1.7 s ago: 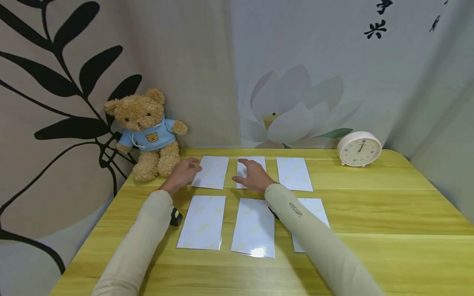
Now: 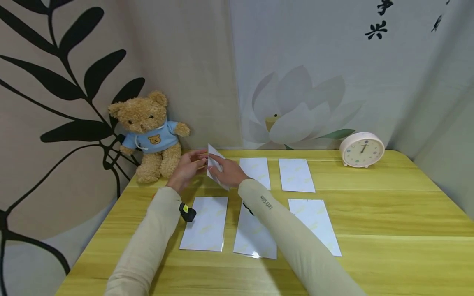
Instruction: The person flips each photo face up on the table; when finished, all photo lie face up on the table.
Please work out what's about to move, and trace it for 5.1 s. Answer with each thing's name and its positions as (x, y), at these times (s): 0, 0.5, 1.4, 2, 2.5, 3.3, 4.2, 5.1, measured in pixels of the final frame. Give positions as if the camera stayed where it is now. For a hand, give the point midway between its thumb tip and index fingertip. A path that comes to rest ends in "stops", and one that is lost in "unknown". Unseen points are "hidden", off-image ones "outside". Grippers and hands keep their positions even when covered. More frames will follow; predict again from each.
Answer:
left hand: (202, 155) (207, 154) (207, 154) (196, 156) (198, 161) (236, 164) (239, 164) (239, 158)
right hand: (205, 160) (207, 157) (220, 149) (222, 160) (218, 165) (260, 160) (257, 167) (252, 165)

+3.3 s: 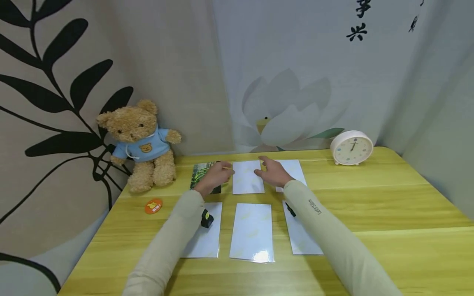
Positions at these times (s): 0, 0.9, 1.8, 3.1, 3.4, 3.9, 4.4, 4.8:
sunflower photo: (248, 177) (248, 177) (250, 172) (254, 168) (255, 167) (253, 166) (251, 162) (252, 162)
left hand: (228, 168) (232, 168) (232, 161) (243, 155) (246, 154) (250, 156) (245, 159) (239, 158)
right hand: (252, 163) (250, 170) (245, 168) (245, 162) (248, 157) (250, 154) (257, 154) (263, 157)

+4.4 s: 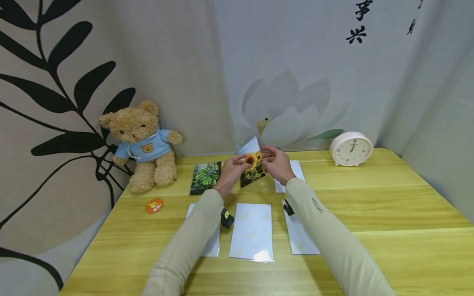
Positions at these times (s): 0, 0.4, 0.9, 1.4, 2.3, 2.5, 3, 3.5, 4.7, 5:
sunflower photo: (251, 162) (252, 163) (252, 163) (250, 167) (248, 178) stops
left hand: (245, 159) (239, 159) (233, 160) (229, 162) (230, 171) (231, 171) (236, 167) (255, 169) (275, 171) (269, 166)
right hand: (257, 154) (263, 158) (262, 160) (261, 161) (258, 167) (258, 167) (259, 167) (271, 164) (290, 175) (285, 172)

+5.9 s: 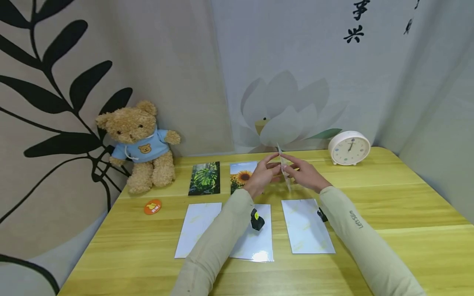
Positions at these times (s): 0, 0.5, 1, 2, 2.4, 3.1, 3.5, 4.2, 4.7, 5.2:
left hand: (276, 158) (279, 154) (275, 164) (271, 169) (271, 170) (251, 173) (220, 183) (178, 210) (189, 222) (179, 206)
right hand: (277, 160) (281, 153) (293, 157) (295, 167) (293, 169) (292, 172) (276, 178) (227, 205) (209, 222) (205, 222)

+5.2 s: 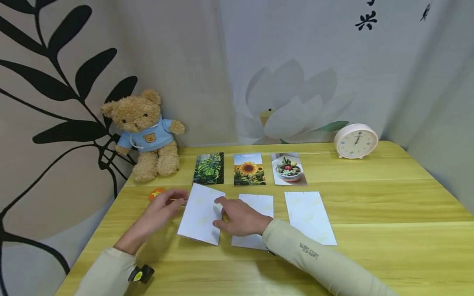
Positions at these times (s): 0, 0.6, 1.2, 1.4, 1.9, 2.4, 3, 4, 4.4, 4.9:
yellow ginkgo leaf photo: (202, 214) (210, 208) (209, 204) (210, 198) (210, 192) (211, 192) (205, 206) (202, 211) stops
left hand: (183, 196) (199, 188) (205, 185) (207, 184) (200, 186) (194, 187) (190, 195) (195, 200) (229, 210) (238, 215)
right hand: (208, 212) (201, 196) (204, 186) (208, 183) (218, 179) (224, 182) (217, 195) (216, 200) (242, 204) (261, 214)

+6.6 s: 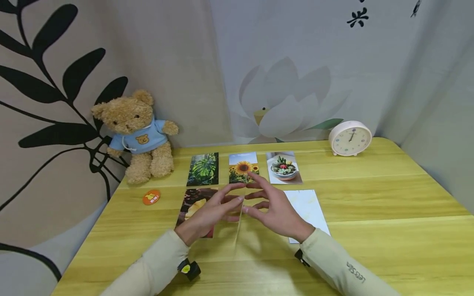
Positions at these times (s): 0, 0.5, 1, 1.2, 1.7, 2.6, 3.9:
croissant and coffee photo: (241, 215) (242, 202) (244, 202) (242, 205) (243, 217) (246, 214) (245, 212)
white-backed photo: (307, 213) (307, 213) (307, 213) (307, 213) (307, 213) (307, 213) (297, 214)
left hand: (240, 190) (239, 193) (229, 194) (225, 194) (226, 200) (233, 202) (276, 201)
right hand: (239, 189) (241, 194) (250, 191) (254, 189) (266, 190) (268, 185) (293, 217)

